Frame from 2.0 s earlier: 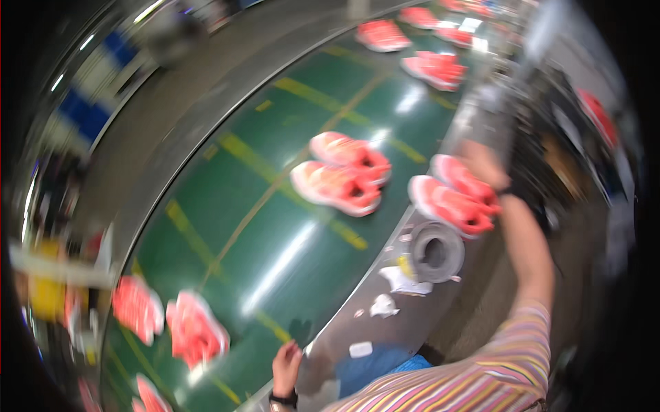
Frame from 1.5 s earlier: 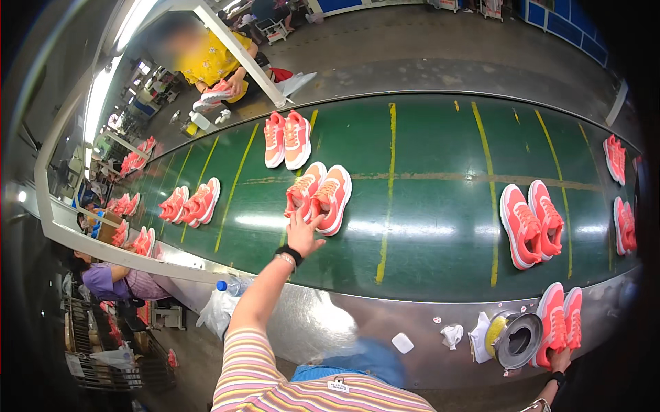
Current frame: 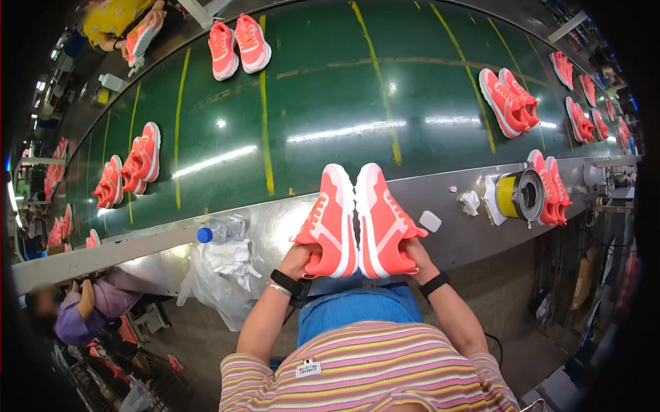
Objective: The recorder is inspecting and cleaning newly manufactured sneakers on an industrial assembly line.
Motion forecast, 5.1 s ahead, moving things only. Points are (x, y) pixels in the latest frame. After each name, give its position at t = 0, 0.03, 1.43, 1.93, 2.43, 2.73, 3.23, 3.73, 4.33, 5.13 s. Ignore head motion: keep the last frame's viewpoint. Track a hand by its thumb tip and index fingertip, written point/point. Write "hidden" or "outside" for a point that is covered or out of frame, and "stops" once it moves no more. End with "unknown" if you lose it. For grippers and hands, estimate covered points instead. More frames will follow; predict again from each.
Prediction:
coral sneaker with white sole: (330, 225) (330, 225) (330, 213) (340, 205) stops
coral sneaker with white sole: (384, 225) (384, 225) (381, 215) (383, 217) (386, 210) (384, 208) (383, 203) (384, 207) (385, 212) (393, 211)
small white cleaning cloth: (469, 203) (469, 203) (469, 203) (479, 203) (434, 222) (397, 236) (395, 224) (392, 212) (402, 232) (414, 256)
left hand: (322, 248)/(324, 232) (322, 249)/(324, 232) (309, 233)/(308, 231) (319, 250)/(311, 235) (380, 256)/(372, 233) (381, 255)/(371, 230) (385, 255)/(369, 229) (386, 179)/(361, 166) (385, 174)/(366, 161) (381, 191)/(358, 167)
right hand: (395, 235)/(387, 223) (395, 235)/(386, 223) (410, 232)/(409, 227) (468, 207)/(471, 202) (389, 231)/(391, 226) (387, 236)/(391, 235) (386, 219)/(389, 218) (387, 216)/(391, 215) (390, 244)/(392, 242) (414, 250)/(411, 250)

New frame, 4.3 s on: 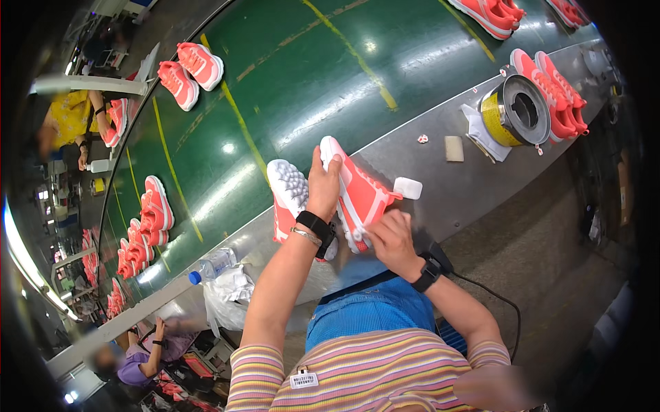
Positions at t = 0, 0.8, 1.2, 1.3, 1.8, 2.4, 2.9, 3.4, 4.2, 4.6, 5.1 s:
coral sneaker with white sole: (289, 200) (289, 200) (309, 212) (309, 210) (293, 204) (301, 220) (306, 217) (305, 218) (268, 222) stops
coral sneaker with white sole: (356, 194) (352, 195) (343, 198) (341, 199) (317, 213) (317, 213) (315, 215) (312, 219) (280, 216) (342, 238) (385, 273)
small white cleaning cloth: (364, 217) (393, 238) (373, 234) (368, 235) (309, 235) (448, 154) (452, 154) (452, 154) (452, 154) (459, 144) (522, 119)
left hand: (334, 154)/(318, 146) (330, 179)/(299, 162) (315, 223)/(302, 210) (312, 218)/(302, 208) (270, 196)/(287, 193) (308, 231)/(272, 207) (317, 248)/(294, 223) (307, 237)/(298, 218) (253, 247)/(268, 219) (275, 260)/(297, 230) (310, 250)/(327, 234)
right hand: (366, 229)/(367, 227) (394, 229)/(391, 230) (379, 220)/(372, 215) (372, 222)/(367, 216) (327, 234)/(317, 226) (439, 172)/(436, 146) (365, 220)/(361, 185) (367, 201)/(358, 193) (418, 186)/(420, 161) (467, 146)/(466, 142) (525, 120)/(524, 113)

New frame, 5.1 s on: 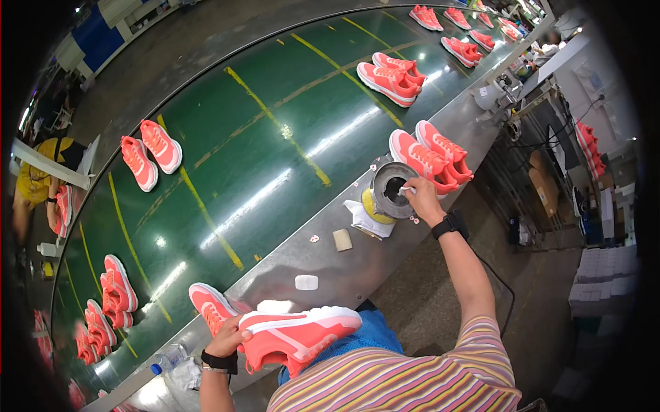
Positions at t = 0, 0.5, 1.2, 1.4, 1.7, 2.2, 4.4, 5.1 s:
coral sneaker with white sole: (212, 308) (212, 308) (212, 308) (212, 308) (212, 308) (212, 308) (212, 308) (222, 333)
coral sneaker with white sole: (297, 336) (294, 339) (279, 378) (274, 384) (268, 387) (262, 389) (243, 299) (227, 327)
small white cleaning cloth: (403, 191) (406, 185) (305, 356) (293, 364) (278, 369) (275, 370) (341, 244) (341, 244)
left hand: (247, 331)/(258, 318) (282, 331)/(294, 313) (293, 336)/(309, 333) (293, 337)/(309, 340) (293, 338)/(307, 341) (296, 346)/(304, 342) (275, 352)/(261, 341) (248, 344)/(220, 331)
right hand: (407, 190)/(405, 184) (414, 188)/(410, 181) (315, 347)/(302, 355) (311, 350)/(297, 359) (299, 356)/(289, 363) (298, 358)/(288, 366) (292, 304)/(289, 278) (289, 314)/(279, 281)

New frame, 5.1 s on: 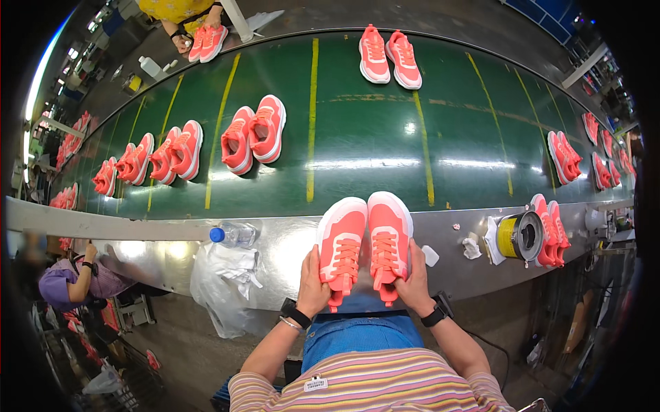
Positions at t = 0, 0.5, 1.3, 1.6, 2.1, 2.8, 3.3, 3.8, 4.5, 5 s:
coral sneaker with white sole: (340, 247) (338, 249) (368, 292) (396, 310) (393, 334) (393, 336) (396, 336) (400, 335) (402, 331) (402, 330)
coral sneaker with white sole: (389, 243) (383, 246) (376, 256) stops
small white cleaning cloth: (471, 246) (471, 246) (466, 244) (478, 258) (421, 312) (432, 315) (428, 315) (424, 312) (432, 313) (432, 315)
left hand: (327, 275)/(314, 245) (331, 280)/(309, 248) (333, 309)/(343, 268) (351, 323)/(383, 292) (355, 340)/(387, 322) (350, 345)/(385, 329) (352, 346)/(388, 330) (354, 346)/(389, 329) stops
right hand: (394, 273)/(411, 239) (388, 276)/(405, 247) (460, 247)/(464, 243) (475, 261)/(474, 254) (414, 321)/(414, 315) (419, 327)/(417, 321) (412, 329)/(414, 324) (411, 322)/(407, 317) (422, 321)/(417, 316) (426, 326)/(421, 318)

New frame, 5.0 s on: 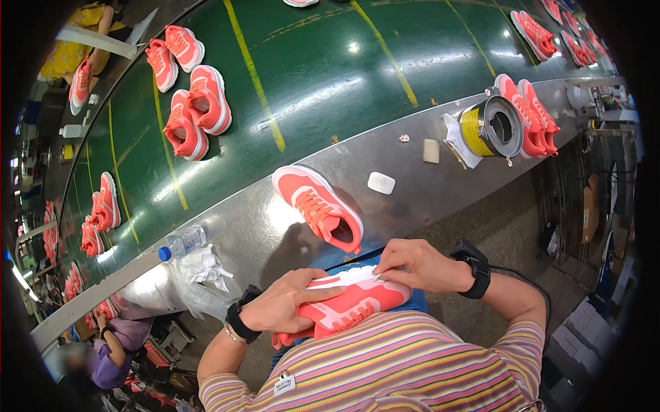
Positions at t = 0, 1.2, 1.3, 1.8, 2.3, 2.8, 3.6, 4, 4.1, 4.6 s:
coral sneaker with white sole: (350, 299) (369, 289) (372, 285) (396, 263) (401, 264) (387, 278) (376, 290) (372, 293) stops
small white cleaning cloth: (379, 275) (407, 240) (422, 225) (502, 130) (516, 132) (418, 243) (416, 255) (413, 256) (401, 259) (406, 255)
left hand: (314, 319)/(345, 290) (331, 310)/(362, 281) (334, 307)/(365, 277) (354, 290)/(385, 253) (359, 288)/(392, 252) (354, 298)/(383, 263) (340, 311)/(370, 280) (339, 314)/(367, 284) stops
right hand: (388, 279)/(380, 271) (411, 242)/(409, 237) (426, 224)/(424, 220) (500, 130)/(500, 127) (510, 135)/(509, 132) (422, 248)/(419, 243) (412, 261)/(408, 260) (407, 268)/(404, 264) (400, 269)/(398, 264) (400, 269)/(399, 263)

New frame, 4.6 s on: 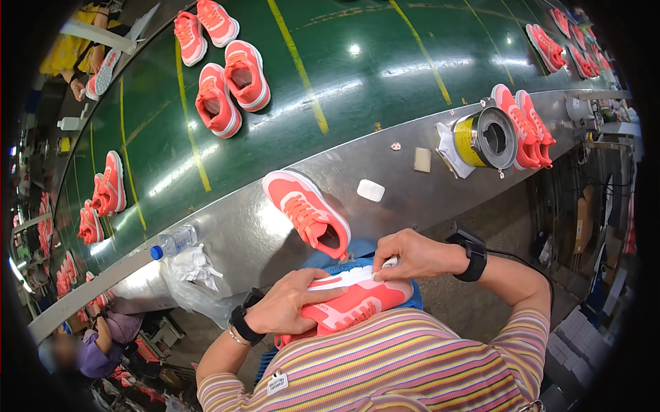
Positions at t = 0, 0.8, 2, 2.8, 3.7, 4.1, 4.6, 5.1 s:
coral sneaker with white sole: (351, 300) (348, 299) (342, 299) (335, 307) (266, 255) (278, 312) (253, 272) (247, 258)
small white cleaning cloth: (388, 264) (383, 261) (372, 267) (336, 272) (280, 209) (277, 250) (282, 262) (279, 258)
left hand: (316, 317)/(346, 290) (313, 316)/(342, 289) (311, 317)/(332, 289) (306, 320)/(326, 290) (267, 286)/(235, 252) (257, 323)/(260, 285) (240, 282)/(236, 257) (247, 280)/(240, 252)
right hand: (381, 277)/(381, 271) (376, 275)/(378, 269) (373, 271)/(368, 268) (335, 278)/(332, 273) (267, 206)/(269, 200) (271, 249)/(272, 243) (273, 256)/(274, 251) (270, 252)/(270, 247)

